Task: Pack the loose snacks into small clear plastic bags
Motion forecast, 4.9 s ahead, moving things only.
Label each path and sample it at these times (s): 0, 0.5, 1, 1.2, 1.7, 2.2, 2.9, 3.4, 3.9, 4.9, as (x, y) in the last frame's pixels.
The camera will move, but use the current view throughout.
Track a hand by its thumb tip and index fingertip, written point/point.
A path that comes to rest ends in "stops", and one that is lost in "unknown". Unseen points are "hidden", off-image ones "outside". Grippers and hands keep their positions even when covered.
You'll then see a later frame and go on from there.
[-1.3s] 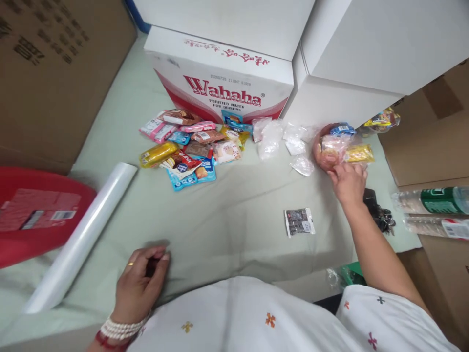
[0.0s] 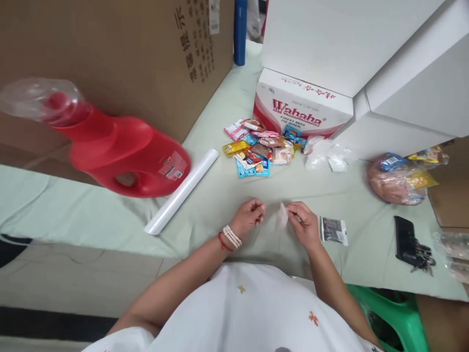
small clear plastic bag: (281, 216) (278, 219) (273, 215) (266, 208) (263, 204) (270, 216) (271, 205) (270, 205) (277, 209) (283, 216)
left hand: (271, 205)/(264, 211) (268, 209)/(263, 216) (257, 203)/(251, 207) (256, 200)/(250, 204) (268, 212)/(262, 204) (264, 212)/(258, 223) (252, 207)/(253, 210) (237, 213)/(240, 205) (266, 210)/(263, 193) (259, 220)/(260, 197)
right hand: (288, 212)/(282, 212) (286, 215)/(279, 213) (300, 215)/(298, 214) (297, 217)/(297, 213) (279, 216)/(278, 218) (314, 188)/(313, 190) (292, 213)/(289, 214) (287, 202)/(284, 199) (289, 205)/(291, 197) (333, 221)/(338, 208)

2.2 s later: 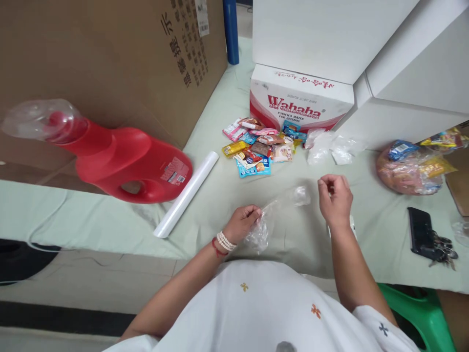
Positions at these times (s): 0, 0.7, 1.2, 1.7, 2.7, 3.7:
small clear plastic bag: (271, 215) (272, 203) (272, 203) (278, 207) (285, 215) (285, 215)
dark snack packet with white edges: (341, 226) (341, 226) (341, 226) (341, 226) (338, 227) (282, 206)
left hand: (265, 211)/(260, 222) (254, 206)/(255, 209) (240, 213)/(242, 205) (269, 208)/(265, 191) (263, 218)/(262, 196) unknown
right hand: (316, 184)/(315, 185) (294, 211)/(292, 211) (290, 199)/(287, 196) (291, 202)/(293, 194) (339, 216)/(344, 202) (278, 179)/(275, 170)

